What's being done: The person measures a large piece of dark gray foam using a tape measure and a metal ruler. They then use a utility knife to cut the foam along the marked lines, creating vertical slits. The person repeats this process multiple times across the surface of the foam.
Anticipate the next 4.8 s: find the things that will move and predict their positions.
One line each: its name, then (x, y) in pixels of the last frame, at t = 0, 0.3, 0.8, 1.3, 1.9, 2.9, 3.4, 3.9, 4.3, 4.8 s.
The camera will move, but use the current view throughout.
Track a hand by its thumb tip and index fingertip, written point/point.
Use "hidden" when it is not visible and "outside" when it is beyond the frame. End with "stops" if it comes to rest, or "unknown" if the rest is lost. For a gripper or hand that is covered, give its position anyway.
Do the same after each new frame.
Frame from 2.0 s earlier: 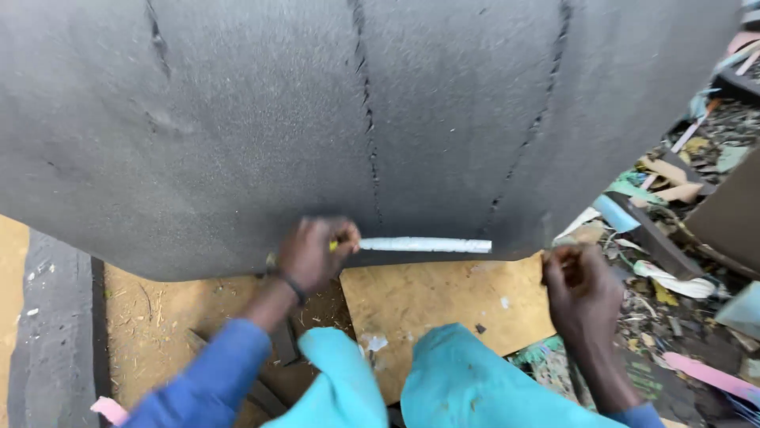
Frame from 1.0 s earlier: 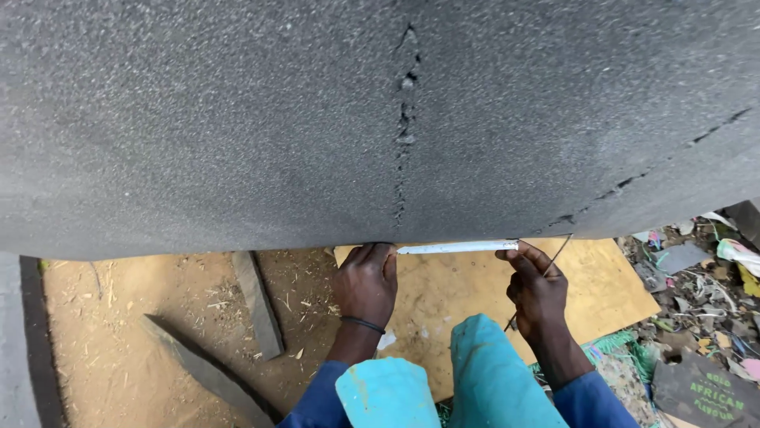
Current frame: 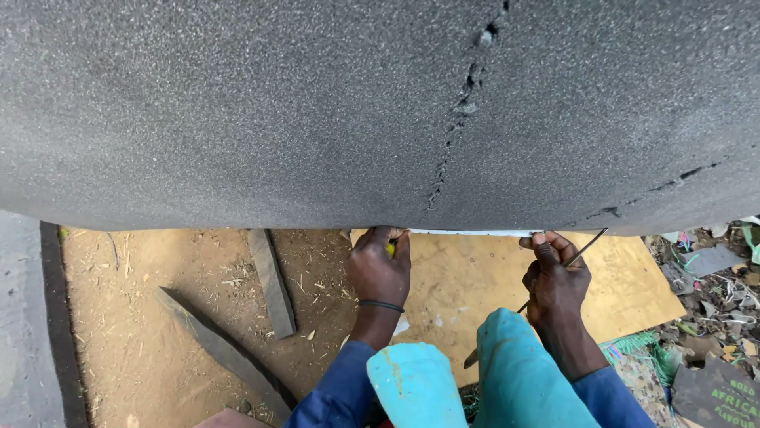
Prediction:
yellow tape measure with white tape: (457, 233) (459, 233) (464, 232) (421, 270) (377, 306) (364, 235) (385, 225) (392, 222) (392, 221) hidden
long thin metal cutting blade: (538, 294) (571, 303) (438, 275) (423, 256) (433, 256) (499, 279) (422, 311) (428, 336) (439, 318) hidden
left hand: (404, 235)/(399, 238) (404, 231)/(398, 228) (407, 235)/(403, 237) (363, 264)/(366, 263) (310, 299)/(312, 296) (294, 262)/(294, 258) (304, 251)/(305, 250) (309, 246)/(312, 246) (307, 246)/(307, 240) unknown
right hand: (537, 232)/(541, 233) (600, 266)/(563, 274) (432, 268)/(438, 270) (421, 259)/(428, 264) (432, 262)/(436, 263) (497, 272)/(497, 271) (422, 258)/(415, 255) (428, 255)/(417, 250) (426, 265)/(417, 267) unknown

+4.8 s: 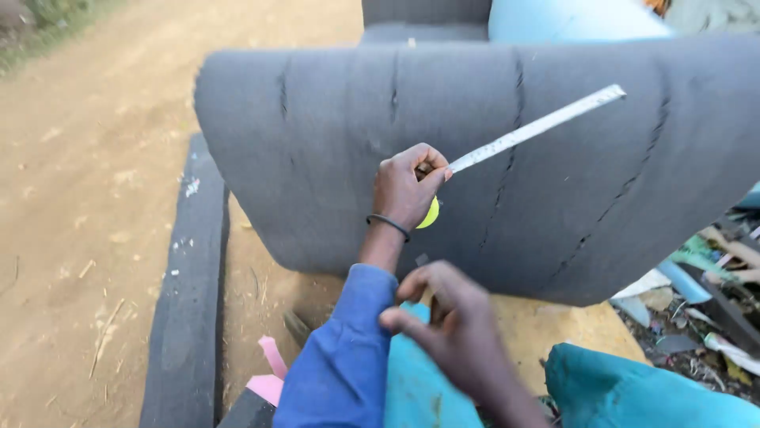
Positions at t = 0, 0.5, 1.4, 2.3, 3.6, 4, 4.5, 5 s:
yellow tape measure with white tape: (513, 139) (522, 244) (485, 235) (448, 261) (482, 113) (447, 122) (449, 80) (428, 108)
long thin metal cutting blade: (430, 297) (448, 366) outside outside (616, 203) (591, 232) (533, 214) (554, 189)
left hand: (445, 172)/(442, 177) (479, 252)/(476, 252) (439, 234)/(443, 241) (407, 274)/(411, 281) (416, 116)/(422, 113) (385, 135)/(386, 136) (399, 120)/(399, 121) (380, 126)/(382, 124)
right hand: (381, 315)/(404, 304) (434, 360)/(450, 364) outside outside (638, 142)/(621, 148) (594, 154)/(589, 156) (505, 155)/(503, 160) (523, 180)/(527, 177)

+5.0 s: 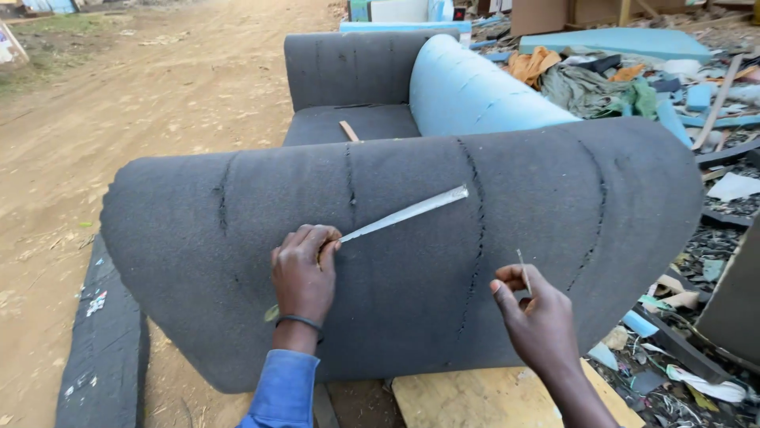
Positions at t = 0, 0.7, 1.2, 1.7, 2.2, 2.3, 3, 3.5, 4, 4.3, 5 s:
long thin metal cutting blade: (530, 291) (479, 272) (479, 264) (483, 263) (436, 296) (430, 296) (370, 337) (365, 343) (369, 344) (372, 368) (386, 387)
left hand: (336, 245)/(338, 243) (342, 234)/(346, 234) stops
right hand: (496, 285)/(498, 280) (469, 272)/(469, 233) (461, 266)/(470, 227) (456, 263)/(472, 230) (424, 291)/(429, 289) (425, 297)/(423, 284) (358, 282)/(362, 269) (358, 279)/(360, 269) (360, 278)/(361, 269) (362, 314)/(365, 313) (371, 353)/(372, 347)

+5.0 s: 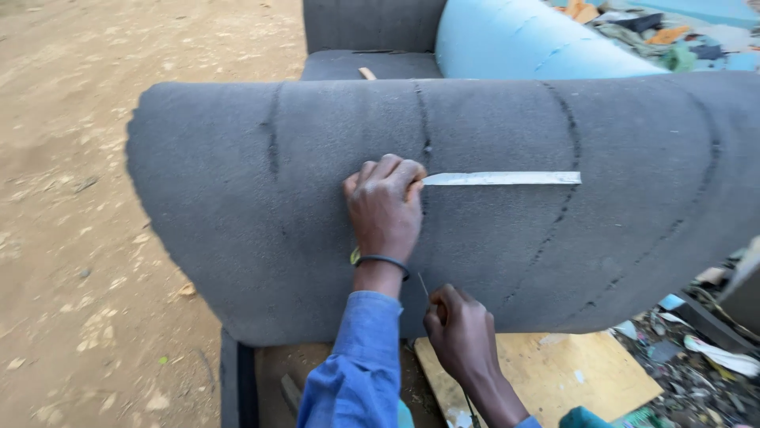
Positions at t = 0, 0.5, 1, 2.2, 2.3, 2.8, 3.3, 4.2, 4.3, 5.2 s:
yellow tape measure with white tape: (483, 178) (514, 196) (606, 189) (624, 186) (624, 186) (623, 185) (518, 250) (464, 247) (467, 247) (463, 253)
long thin metal cutting blade: (451, 351) (589, 356) (626, 344) (617, 344) (609, 346) (604, 351) (599, 370) (519, 304) (530, 297) (525, 294)
left hand: (419, 184)/(424, 182) (447, 195)/(455, 194) (543, 195)/(551, 190) (560, 190)/(562, 186) (561, 189)/(560, 186) (563, 187)/(561, 186) (453, 243)/(457, 243) (409, 249)/(411, 252) (413, 250)/(414, 252) (412, 258)/(411, 260)
right hand: (434, 315)/(435, 309) (562, 314)/(568, 320) (615, 343)/(623, 345) (611, 349)/(612, 350) (605, 350)/(607, 350) (595, 350)/(601, 353) (565, 338)/(566, 343) (521, 316)/(521, 304) (535, 309)/(533, 298) (528, 306)/(529, 293)

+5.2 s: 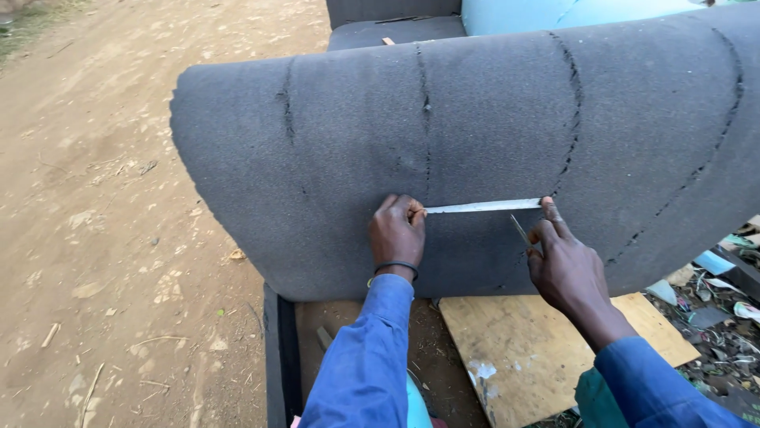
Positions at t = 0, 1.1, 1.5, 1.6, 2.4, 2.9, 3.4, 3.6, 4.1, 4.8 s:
yellow tape measure with white tape: (469, 208) (473, 214) (472, 214) (472, 215) (471, 216) (474, 206) (481, 191) (475, 188) (476, 187) (488, 210)
long thin metal cutting blade: (531, 246) (475, 325) (437, 302) (435, 302) (436, 303) (437, 303) (437, 298) (440, 326) (437, 318) (466, 347)
left hand: (421, 215)/(419, 216) (421, 214)/(419, 218) (420, 215)/(417, 218) (421, 215)/(417, 219) (420, 216)/(418, 219) (422, 216)/(420, 217) (423, 214)/(425, 212) (420, 214)/(423, 213) (419, 215)/(422, 214) (437, 232)/(439, 229)
right hand: (533, 257)/(534, 245) (457, 276)/(462, 268) (437, 258)/(439, 251) (435, 256)/(437, 249) (434, 257)/(438, 250) (435, 258)/(439, 252) (433, 252)/(437, 246) (432, 277)/(437, 272) (432, 270)/(436, 266) (436, 287)/(445, 276)

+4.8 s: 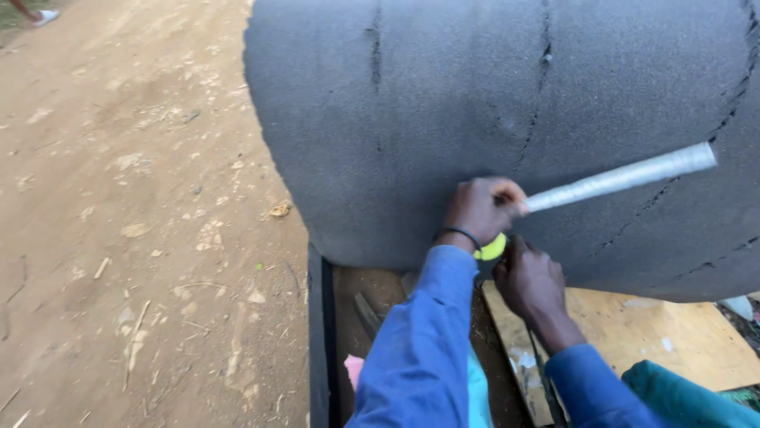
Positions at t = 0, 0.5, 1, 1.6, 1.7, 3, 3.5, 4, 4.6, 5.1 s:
yellow tape measure with white tape: (590, 187) (693, 308) (736, 272) (539, 231) (538, 246) (522, 250) (530, 242) stops
long thin metal cutting blade: (530, 333) (627, 370) (643, 399) (595, 331) (585, 333) (588, 307) (595, 296) (594, 292) (511, 283) (496, 312)
left hand: (521, 206)/(524, 203) (650, 306)/(649, 299) (634, 281)/(631, 271) (488, 239)/(491, 242) (486, 244)/(488, 246) (476, 249)/(478, 252) (484, 239)/(479, 243) stops
right hand: (501, 267)/(512, 256) (602, 300)/(606, 306) (609, 283)/(605, 295) (607, 273)/(600, 284) (608, 282)/(599, 286) (595, 261)/(598, 260) (602, 252)/(604, 251) (599, 245)/(607, 253) (512, 274)/(510, 281) (495, 277)/(497, 272)

